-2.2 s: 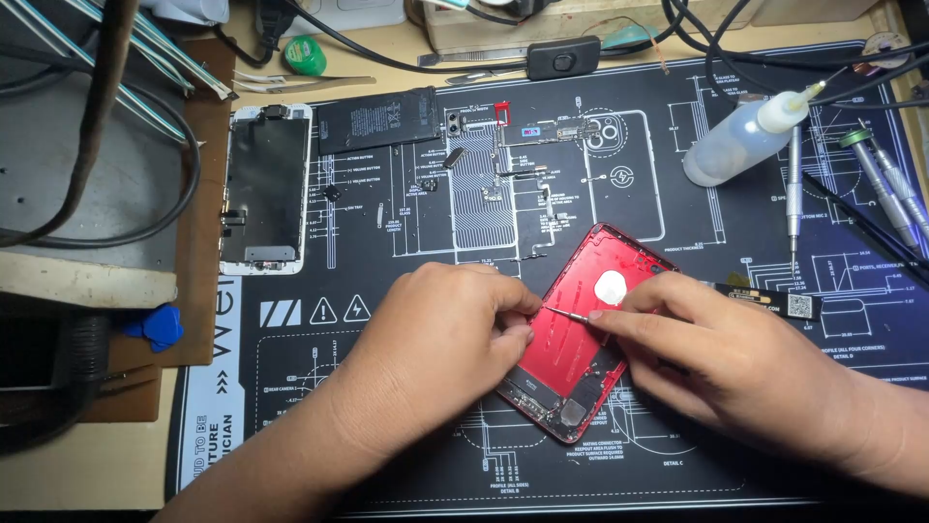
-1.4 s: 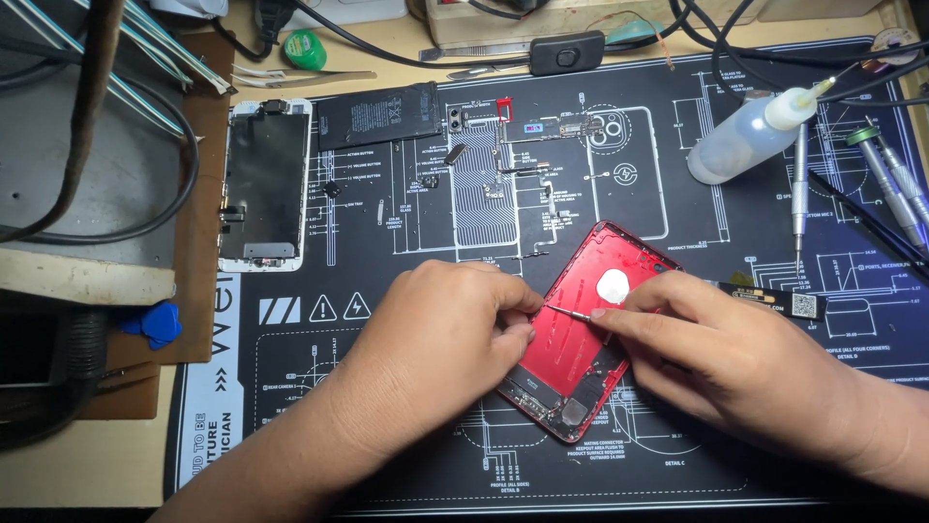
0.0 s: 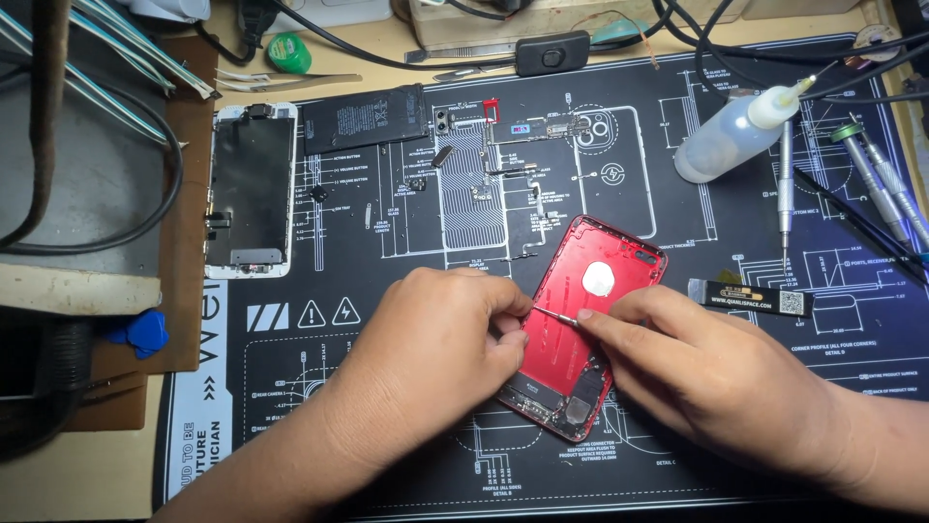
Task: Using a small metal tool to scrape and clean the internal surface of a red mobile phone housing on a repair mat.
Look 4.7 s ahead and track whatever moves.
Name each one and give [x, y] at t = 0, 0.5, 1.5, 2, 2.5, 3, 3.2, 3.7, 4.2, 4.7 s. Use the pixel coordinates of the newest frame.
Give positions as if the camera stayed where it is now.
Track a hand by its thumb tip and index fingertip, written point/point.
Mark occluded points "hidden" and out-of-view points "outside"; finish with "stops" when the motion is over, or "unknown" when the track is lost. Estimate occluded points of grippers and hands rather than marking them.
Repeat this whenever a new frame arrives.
thin metal scraping tool: [575, 323] [573, 319] [573, 318] [584, 307] [661, 226] [659, 212] hidden hidden hidden hidden
tiny silver metal piece: hidden hidden hidden [553, 307] [555, 307] [560, 305] [560, 307] [568, 286] hidden hidden
left hand: [504, 331]/[523, 323] [506, 331]/[523, 325] [505, 330]/[524, 326] [504, 331]/[525, 326] [540, 313]/[530, 309] [541, 305]/[532, 317] [504, 323]/[526, 323] [549, 290]/[528, 300] [532, 274]/[549, 266] [630, 182]/[631, 152]
right hand: [615, 360]/[584, 314] [613, 354]/[579, 312] [605, 342]/[579, 305] [620, 337]/[590, 304] [694, 261]/[676, 217] [703, 282]/[669, 207] [700, 288]/[661, 206] [714, 301]/[670, 211] [716, 292]/[667, 210] [715, 295]/[667, 218]

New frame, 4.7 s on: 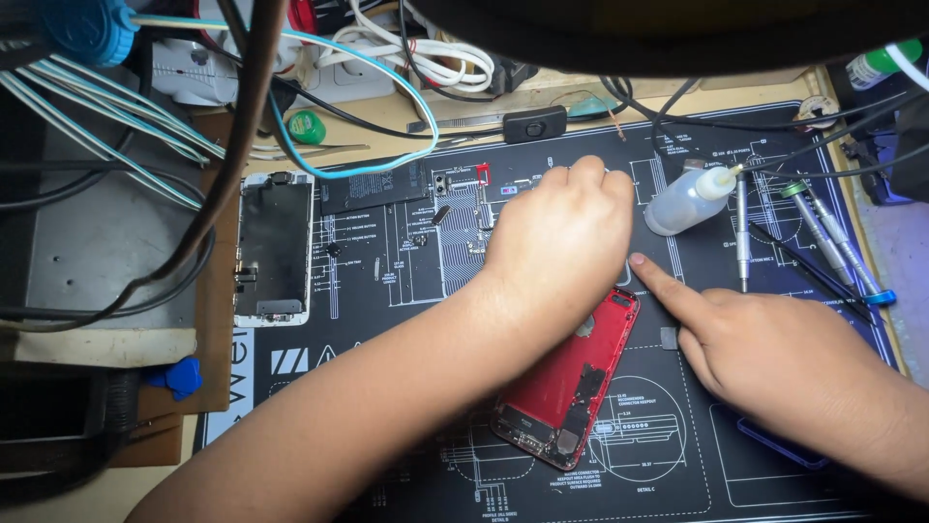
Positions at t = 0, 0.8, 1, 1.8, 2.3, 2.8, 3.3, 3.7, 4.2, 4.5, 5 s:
red phone housing: [566, 375] [566, 375] [566, 375] [564, 366] [568, 368] [570, 375] [582, 394] [579, 390] [572, 395] [567, 394] [563, 395]
thin metal scraping tool: hidden hidden hidden [643, 323] [608, 359] [692, 299] [690, 304] [669, 319] [660, 331] [715, 293] [653, 342]
left hand: [605, 235]/[604, 211] [586, 236]/[597, 234] [597, 230]/[580, 240] [505, 409]/[499, 396] [494, 391]/[498, 384] [491, 380]/[493, 368] [493, 360]/[518, 362] [489, 357]/[514, 366] [503, 376]/[515, 362] [507, 370]/[502, 371] [499, 369]/[485, 390]
right hand: [685, 334]/[642, 263] [682, 333]/[639, 262] [691, 332]/[642, 261] [663, 350]/[617, 305] [634, 382]/[586, 342] [657, 314]/[699, 331] [643, 318]/[709, 337] [634, 341]/[681, 351] [654, 343]/[637, 340] [692, 301]/[681, 290] [648, 359]/[619, 325]

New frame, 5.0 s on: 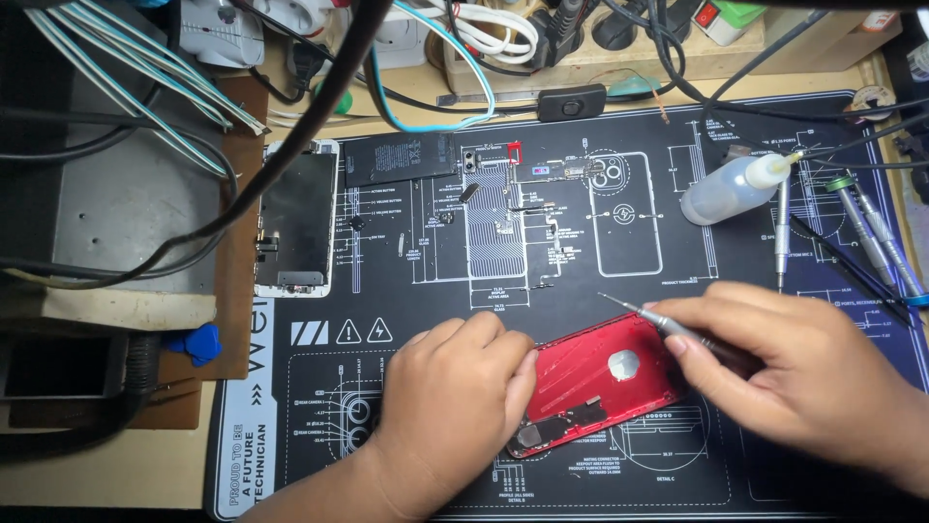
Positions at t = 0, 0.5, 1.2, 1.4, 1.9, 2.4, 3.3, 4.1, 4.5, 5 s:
thin metal scraping tool: [685, 333] [604, 376] [591, 381] [589, 376] [586, 375] [586, 374] [589, 375] [585, 371] [581, 368] [579, 366]
right hand: [680, 350]/[650, 315] [636, 403]/[595, 359] [628, 414]/[591, 365] [628, 411]/[589, 362] [623, 410]/[587, 360] [612, 406]/[586, 356] [605, 397]/[600, 364] [604, 391]/[600, 365] [607, 399]/[591, 365] [608, 393]/[587, 356]

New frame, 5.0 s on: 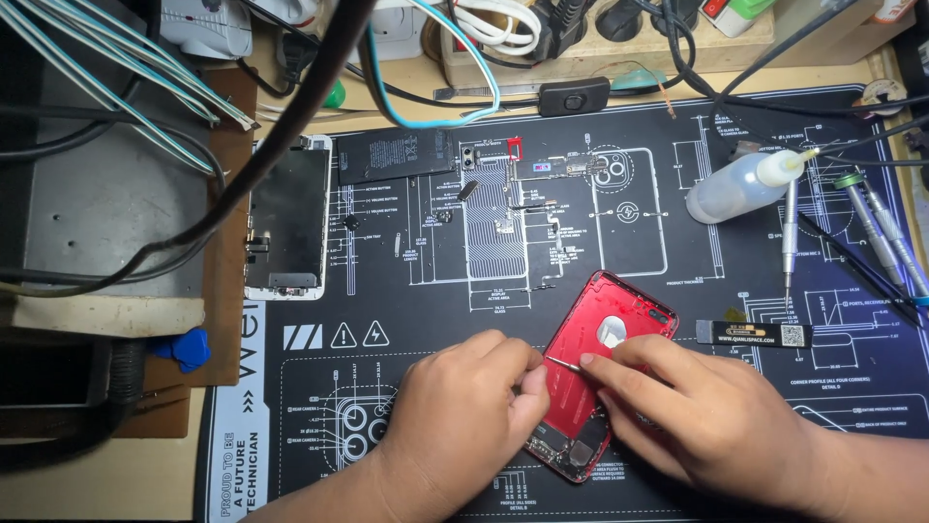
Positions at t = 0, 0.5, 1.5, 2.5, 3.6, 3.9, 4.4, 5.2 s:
thin metal scraping tool: [582, 370] [588, 372] [583, 372] [578, 369] [702, 249] [697, 245] [651, 297] [577, 381]
right hand: [611, 398]/[590, 361] [609, 394]/[598, 360] [603, 397]/[597, 361] [607, 400]/[589, 364] [743, 306]/[717, 246] [736, 304]/[708, 244] [722, 315]/[696, 232] [630, 422]/[579, 371]

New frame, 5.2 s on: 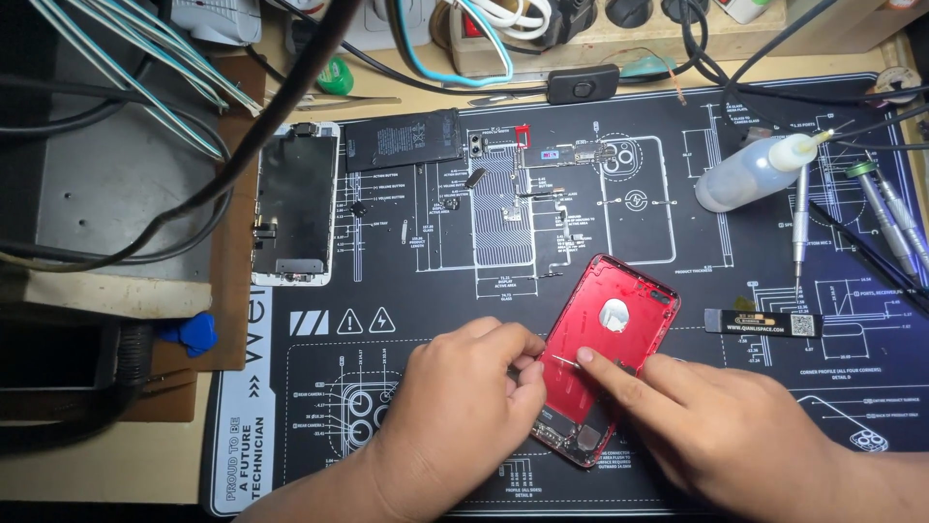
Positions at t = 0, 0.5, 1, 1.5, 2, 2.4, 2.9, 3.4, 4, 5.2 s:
red phone housing: [595, 360] [595, 360] [594, 359] [594, 359] [592, 358] [592, 355] [592, 345] stops
thin metal scraping tool: [584, 369] [580, 369] [581, 371] [578, 369] [581, 370] [579, 364] [582, 349] [580, 346] stops
left hand: [526, 365]/[531, 364] [527, 364]/[533, 364] [527, 366]/[531, 363] [526, 363]/[531, 360] [525, 364]/[532, 357] [527, 361]/[534, 354] [527, 342]/[539, 334] stops
right hand: [637, 410]/[586, 358] [624, 411]/[580, 356] [620, 406]/[582, 353] [609, 408]/[584, 364] [609, 398]/[588, 359] [607, 393]/[584, 358] [605, 370]/[589, 338] [603, 367]/[587, 334] [613, 373]/[584, 340] [615, 375]/[584, 343]

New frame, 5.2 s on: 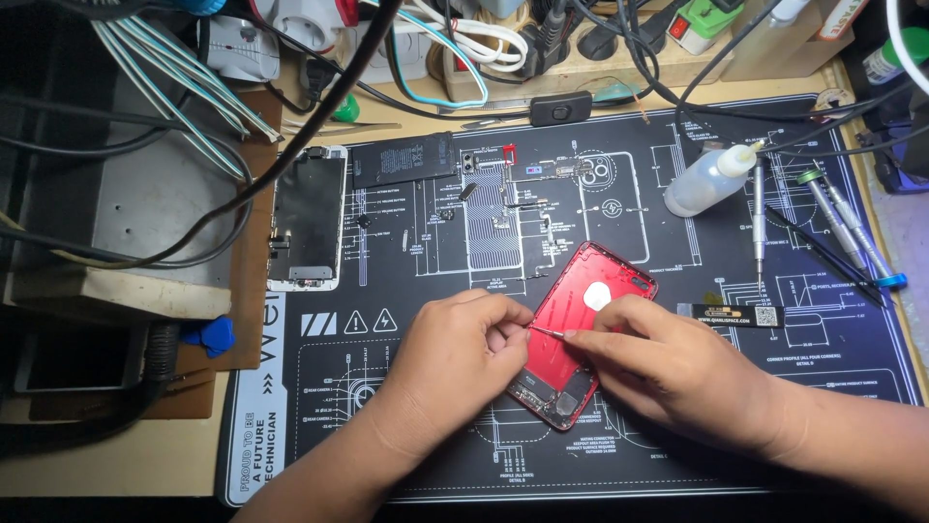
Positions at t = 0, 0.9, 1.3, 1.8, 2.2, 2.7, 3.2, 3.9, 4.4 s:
thin metal scraping tool: [563, 336] [559, 337] [560, 338] [561, 337] [563, 336] [577, 337] [640, 267] [688, 250] [676, 244]
left hand: [512, 336]/[530, 328] [514, 338]/[529, 329] [514, 339]/[529, 330] [513, 338]/[530, 328] [513, 338]/[530, 328] [510, 340]/[529, 329] [535, 336]/[545, 321] [543, 330]/[527, 334] [544, 329]/[538, 329]
right hand: [599, 366]/[570, 335] [597, 364]/[569, 335] [599, 366]/[570, 344] [598, 365]/[568, 343] [598, 362]/[570, 338] [608, 371]/[577, 339] [671, 301]/[651, 266] [719, 275]/[697, 246] [729, 295]/[687, 240]

